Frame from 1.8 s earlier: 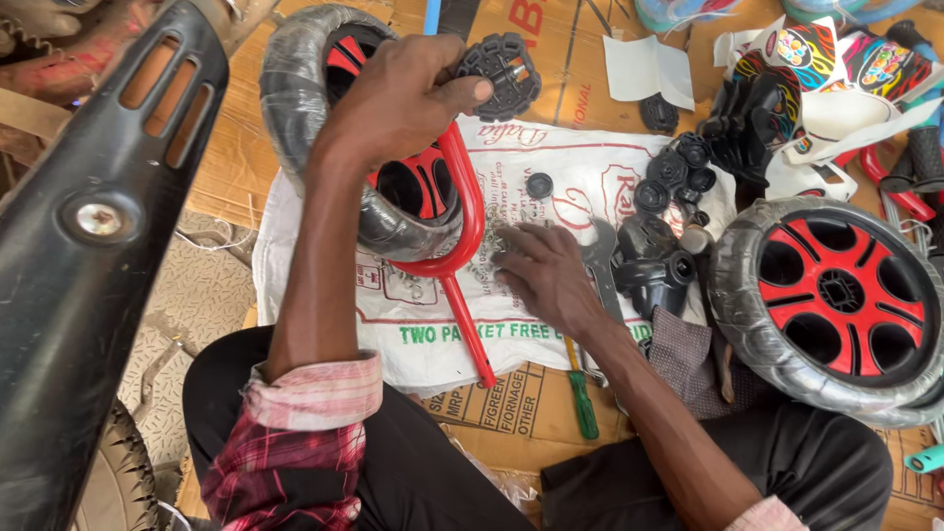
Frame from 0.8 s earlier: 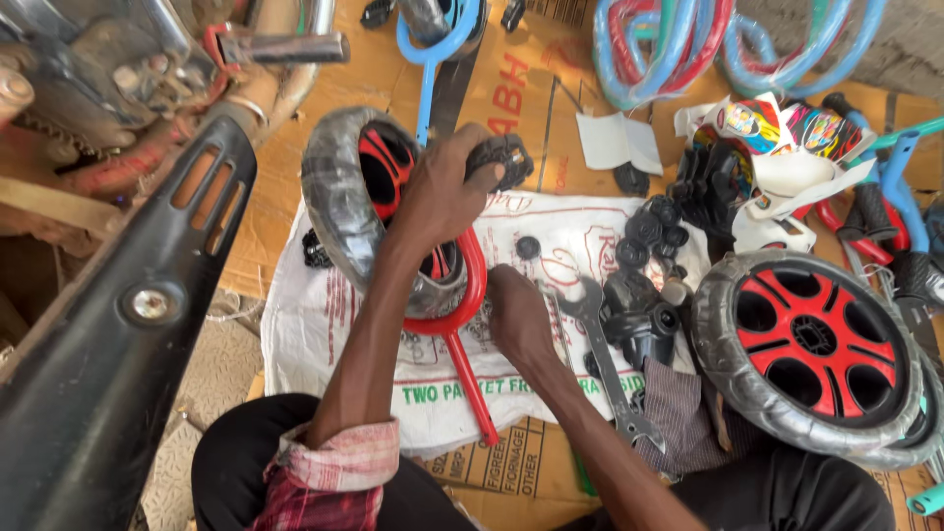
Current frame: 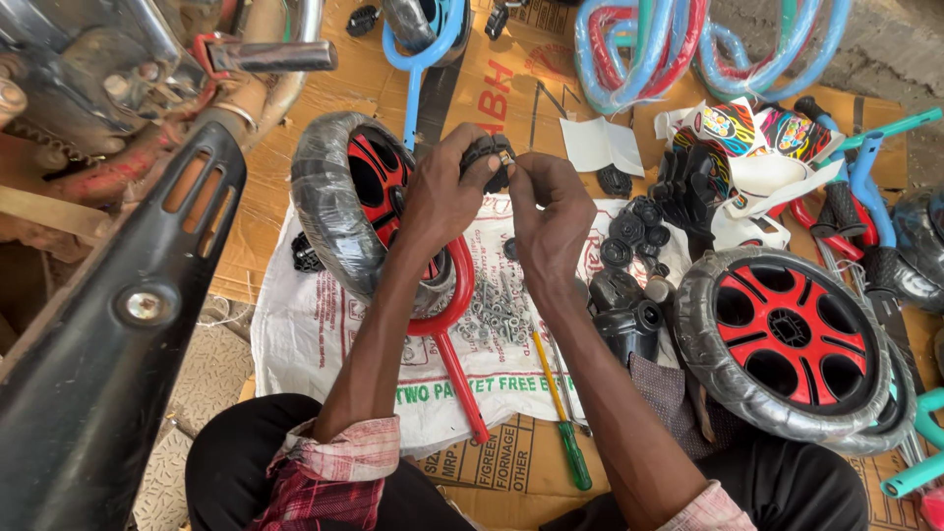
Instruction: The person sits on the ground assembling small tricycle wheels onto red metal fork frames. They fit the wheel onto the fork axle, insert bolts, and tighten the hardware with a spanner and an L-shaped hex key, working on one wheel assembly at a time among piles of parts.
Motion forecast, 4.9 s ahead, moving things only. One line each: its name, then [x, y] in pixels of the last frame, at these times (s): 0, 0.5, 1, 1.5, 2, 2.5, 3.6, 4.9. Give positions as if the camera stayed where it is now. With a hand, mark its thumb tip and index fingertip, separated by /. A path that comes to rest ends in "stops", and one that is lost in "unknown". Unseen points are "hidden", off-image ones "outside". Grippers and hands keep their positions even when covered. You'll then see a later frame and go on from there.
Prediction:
red wheel with red fork assembly: [378, 218] [379, 218] [380, 220] [379, 219] [375, 215] [386, 225] [606, 122] outside
black plastic pedal: [488, 161] [486, 161] [483, 163] [488, 164] [493, 165] [485, 164] [701, 117] outside
left hand: [503, 155]/[488, 140] [506, 159]/[487, 151] [504, 160]/[488, 148] [510, 159]/[485, 151] [485, 127]/[457, 102] [364, 147]/[287, 147] [441, 225]/[425, 229] [456, 246]/[453, 250]
right hand: [513, 168]/[519, 162] [505, 162]/[513, 158] [505, 160]/[519, 152] [504, 156]/[514, 160] [514, 150]/[525, 145] [444, 379]/[465, 343] [579, 284]/[581, 278] [464, 181]/[458, 161]

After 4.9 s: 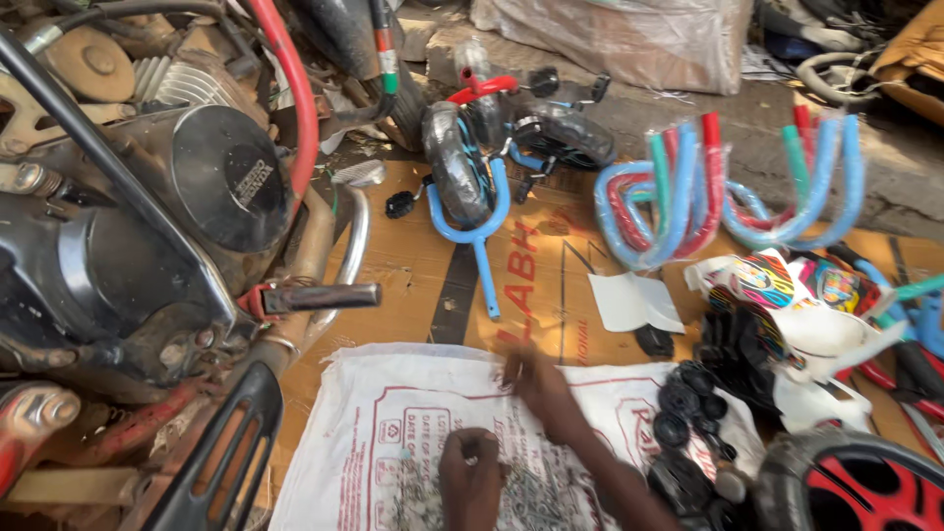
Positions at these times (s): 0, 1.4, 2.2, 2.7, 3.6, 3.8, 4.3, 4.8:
red-spoked wheel with black tyre: [870, 501] [623, 404] [552, 425] [627, 479] outside stops
bent metal crank rod: hidden hidden hidden outside [527, 501] [512, 492] [506, 461] [504, 462]
left hand: [492, 431]/[488, 433] [506, 492]/[544, 455] [487, 481]/[478, 448] [556, 502]/[566, 484] [523, 442]/[529, 424] [506, 439]/[510, 427] [501, 431]/[504, 431] [495, 424]/[499, 429]
right hand: [500, 365]/[493, 345] outside/[888, 530] [789, 491]/[796, 486] outside outside outside/[575, 516] [567, 515]/[558, 502] [570, 516]/[547, 495]

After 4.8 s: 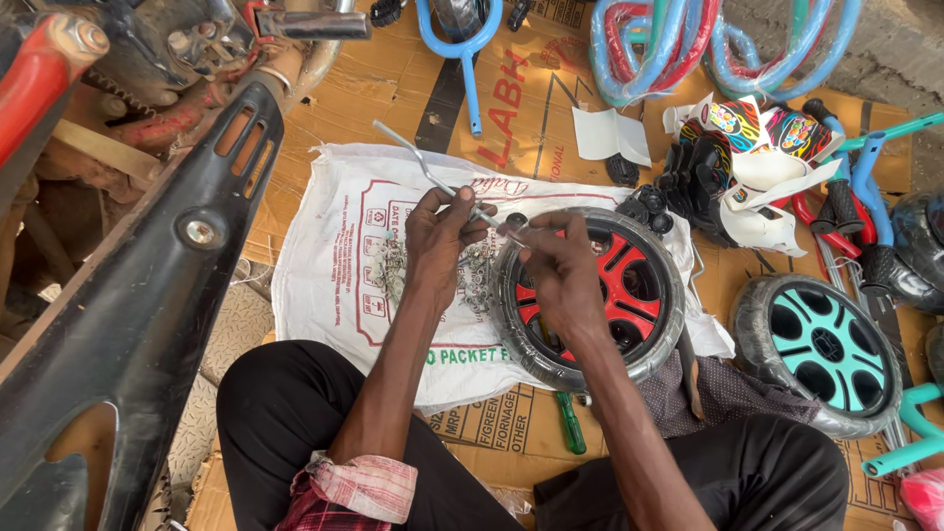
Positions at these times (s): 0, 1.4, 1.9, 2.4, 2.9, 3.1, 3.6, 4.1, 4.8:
right hand: [528, 260]/[512, 241] [522, 257]/[518, 250] [515, 254]/[509, 237] [518, 257]/[519, 227] [523, 257]/[522, 251] [522, 262]/[515, 252] [523, 259]/[519, 243] [499, 246]/[512, 241] [496, 256]/[512, 249]

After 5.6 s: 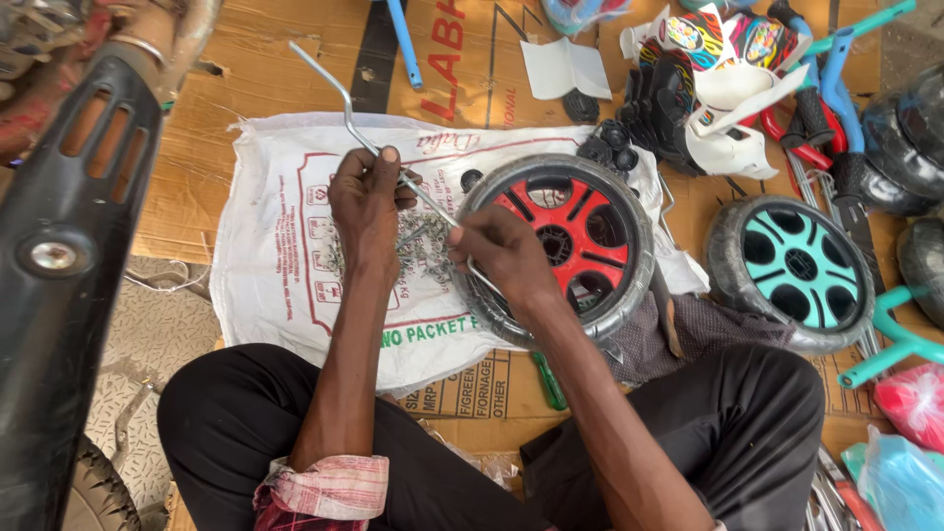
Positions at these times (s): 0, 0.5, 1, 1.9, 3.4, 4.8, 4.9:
bent metal crank rod: [420, 193] [416, 202] [411, 195] [413, 206] [394, 240] [381, 210] [380, 190]
left hand: [394, 148]/[397, 176] [373, 144]/[385, 165] [371, 141]/[385, 160] [381, 149]/[393, 160] [351, 150]/[373, 165] [338, 130]/[353, 146] [352, 118]/[376, 141]
right hand: [458, 229]/[460, 232] [464, 245]/[450, 227] [466, 213]/[442, 237] [462, 253]/[442, 239] [441, 288]/[440, 283] [502, 300]/[495, 296] [493, 298]/[487, 296]

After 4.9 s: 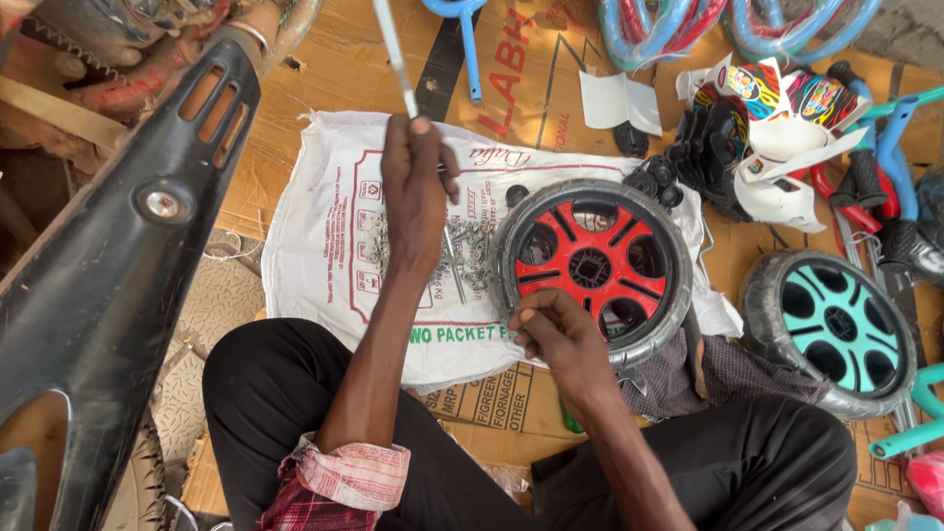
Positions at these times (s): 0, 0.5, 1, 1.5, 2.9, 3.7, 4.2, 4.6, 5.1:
red-spoked wheel with black tyre: [590, 268] [590, 268] [590, 268] [590, 268] [603, 273] [593, 233] [604, 228] [590, 227] [597, 220]
bent metal crank rod: [437, 192] [472, 194] [488, 199] [519, 201] [698, 412] [675, 362] [616, 270] [603, 260] [604, 258]
small square metal plate: hidden hidden hidden hidden [707, 422] [648, 321] [604, 246] [588, 239] [591, 237]
left hand: [423, 122]/[440, 145] [485, 191]/[495, 199] [498, 198]/[503, 211] [534, 204]/[539, 220] [546, 240]/[517, 222] [524, 225]/[492, 163] [530, 235]/[505, 172] [520, 240]/[500, 169] [531, 246]/[514, 160]
right hand: [526, 312]/[520, 309] [483, 329]/[474, 320] [478, 340]/[471, 316] [602, 332]/[589, 325] [755, 497]/[754, 472] [711, 427]/[716, 396] [620, 300]/[617, 281] [611, 280]/[599, 296] [610, 287]/[593, 293]

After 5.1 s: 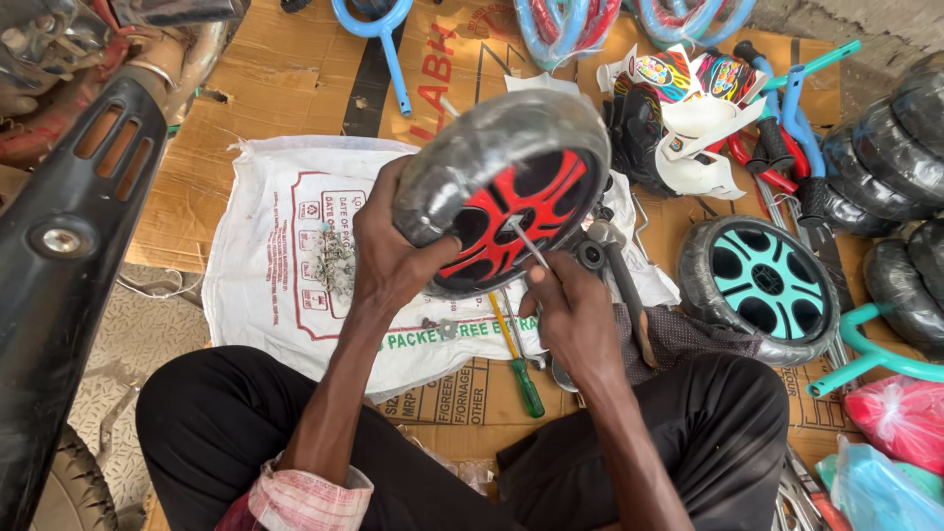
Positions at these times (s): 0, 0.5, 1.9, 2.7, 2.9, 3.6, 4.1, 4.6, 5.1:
red-spoked wheel with black tyre: [509, 207] [569, 206] [399, 208] [416, 216] [417, 217] [421, 220] [426, 222] [420, 222] [444, 222]
bent metal crank rod: [527, 242] [534, 81] [384, 139] [426, 155] [427, 157] [416, 164] [424, 169] [431, 164] [470, 168]
small square metal plate: hidden hidden hidden [425, 75] [422, 103] [409, 191] [411, 214] [413, 216] [442, 212]
left hand: [454, 239]/[426, 161] [580, 326]/[603, 160] [398, 157]/[381, 162] [443, 212]/[416, 170] [442, 216]/[415, 172] [360, 189]/[314, 164] [370, 192]/[338, 174] [368, 191]/[347, 166] [387, 165]/[363, 142]
right hand: [534, 269]/[523, 277] [525, 294]/[520, 266] [515, 280]/[511, 259] [431, 92]/[443, 79] [430, 139]/[430, 85] [411, 131]/[423, 138] [424, 134]/[432, 139] [428, 227]/[424, 208] [456, 224]/[444, 206]

